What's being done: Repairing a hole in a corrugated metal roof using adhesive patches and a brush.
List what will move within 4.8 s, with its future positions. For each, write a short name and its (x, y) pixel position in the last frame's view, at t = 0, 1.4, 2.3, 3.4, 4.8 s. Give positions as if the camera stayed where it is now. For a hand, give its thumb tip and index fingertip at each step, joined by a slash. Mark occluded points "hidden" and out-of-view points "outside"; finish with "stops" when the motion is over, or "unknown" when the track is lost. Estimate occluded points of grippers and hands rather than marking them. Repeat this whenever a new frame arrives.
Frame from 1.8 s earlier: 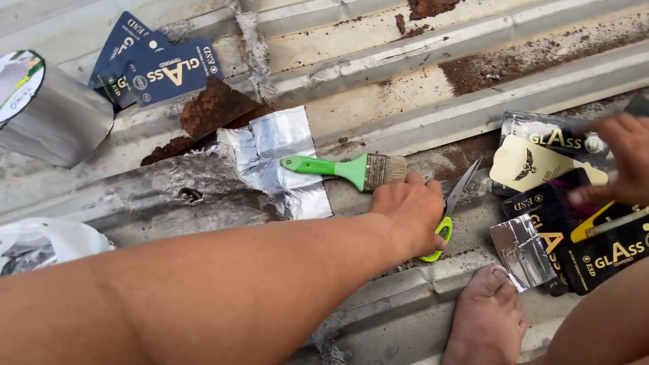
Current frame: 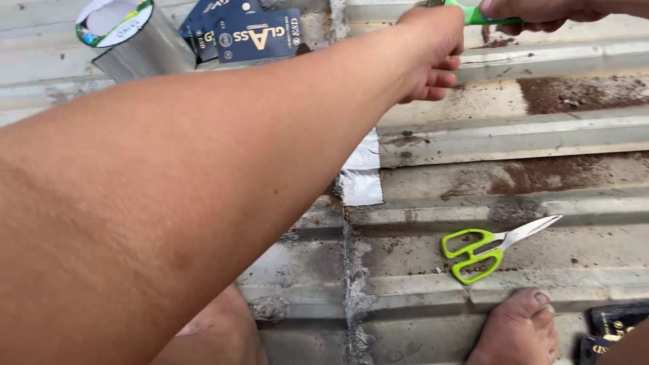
green-handled paintbrush: (469, 14) (493, 94) (387, 44) (342, 28) hidden
left hand: (467, 29)/(448, 40) (402, 88)/(408, 95) (437, 78)/(436, 94) (379, 98)/(383, 110) (403, 103)/(396, 114)
right hand: (562, 263)/(566, 274) (525, 304)/(527, 311) (533, 319)/(527, 327) (526, 306)/(518, 313) unknown

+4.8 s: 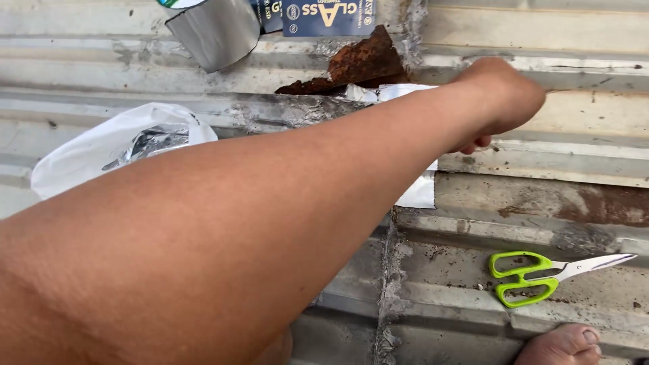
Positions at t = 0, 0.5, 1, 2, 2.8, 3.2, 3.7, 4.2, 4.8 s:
green-handled paintbrush: hidden outside outside outside (523, 196) (514, 260) (447, 257) (472, 297) (419, 277)
left hand: (523, 97)/(504, 108) (499, 94)/(494, 107) (525, 120)/(520, 133) (563, 112)/(554, 125) (537, 66)/(531, 76) (501, 45)/(501, 55) (491, 31)/(495, 38) (478, 14)/(480, 26) (487, 30)/(476, 48)

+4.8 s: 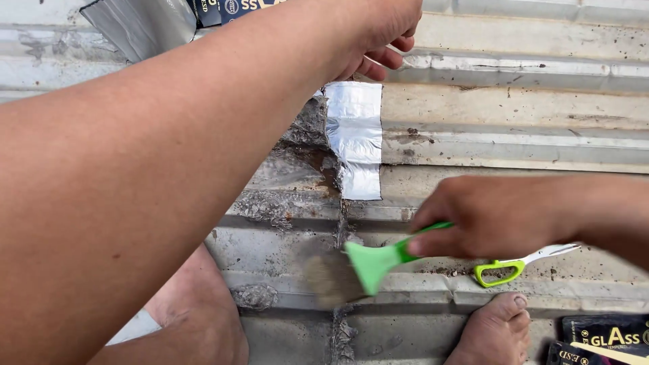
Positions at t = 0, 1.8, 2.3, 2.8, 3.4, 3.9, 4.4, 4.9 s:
green-handled paintbrush: (375, 263) hidden hidden hidden (608, 116) (602, 96) (517, 164) (448, 211)
left hand: (419, 21)/(410, 39) (211, 73)/(222, 59) (201, 51)/(215, 37) (207, 44)/(223, 28) (208, 38)/(225, 21) (207, 33)/(229, 13) (225, 33)/(245, 15) (242, 35)/(260, 20)

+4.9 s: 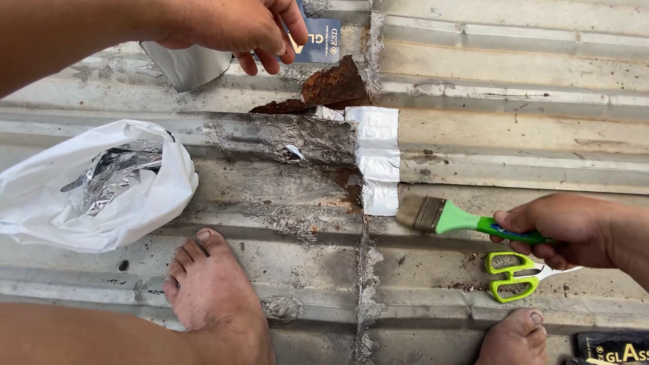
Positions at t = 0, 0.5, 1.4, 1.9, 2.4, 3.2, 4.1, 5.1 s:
green-handled paintbrush: (458, 220) (443, 225) outside (638, 210) hidden hidden hidden (628, 211)
left hand: (285, 55)/(299, 45) (289, 60)/(305, 49) (287, 60)/(296, 49) (305, 71)/(309, 60) (294, 70)/(301, 58) (304, 68)/(311, 58) (291, 69)/(300, 59) (322, 65)/(333, 58)
right hand: (501, 219)/(502, 245) (480, 224)/(477, 250) (541, 289)/(542, 303) (520, 253)/(510, 272) unknown

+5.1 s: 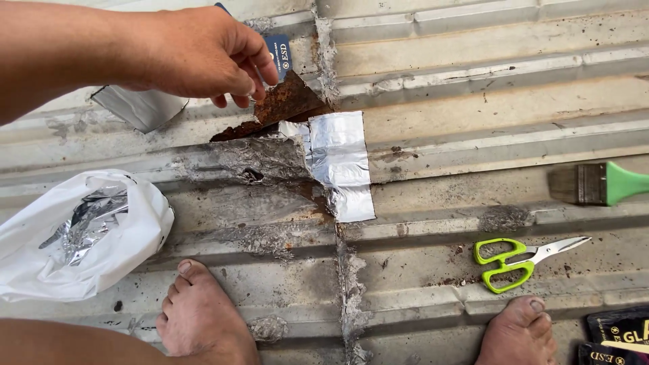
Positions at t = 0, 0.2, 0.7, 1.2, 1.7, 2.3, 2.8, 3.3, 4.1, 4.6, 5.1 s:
green-handled paintbrush: (621, 184) (618, 174) (611, 147) (358, 159) (392, 195) (591, 170) (473, 113) (486, 129) (524, 112) (538, 117) (550, 120)
left hand: (253, 86)/(269, 76) (269, 78)/(281, 67) (277, 119)/(310, 109) (240, 118)/(277, 113) (222, 132)/(265, 127) (218, 115)/(261, 107) (205, 128)/(243, 120) (286, 136)/(323, 133) (383, 148)/(337, 125) (390, 135)/(347, 123) (391, 125)/(347, 119)
right hand: (529, 315)/(529, 324) (529, 315)/(533, 322) (533, 301)/(535, 316) (532, 304)/(531, 317) (533, 311)/(530, 321) (531, 312)/(523, 326) (523, 303)/(518, 314) (521, 333)/(518, 339) (503, 326)/(505, 339) unknown

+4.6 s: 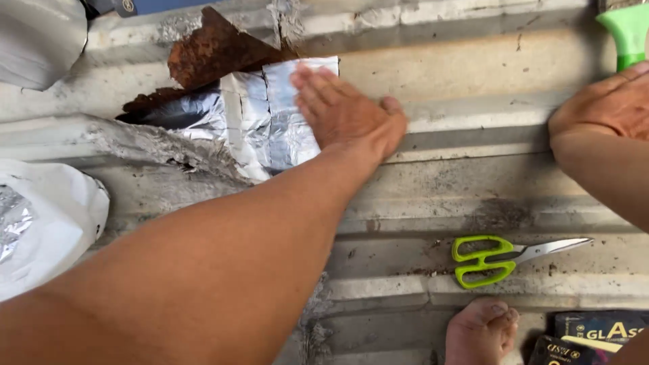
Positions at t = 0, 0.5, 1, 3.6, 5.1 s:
green-handled paintbrush: (636, 28) outside (648, 27) hidden hidden
left hand: (382, 99)/(317, 75) (386, 79)/(317, 66) (367, 83)/(300, 63) (251, 143)/(266, 150) (228, 167)/(231, 171)

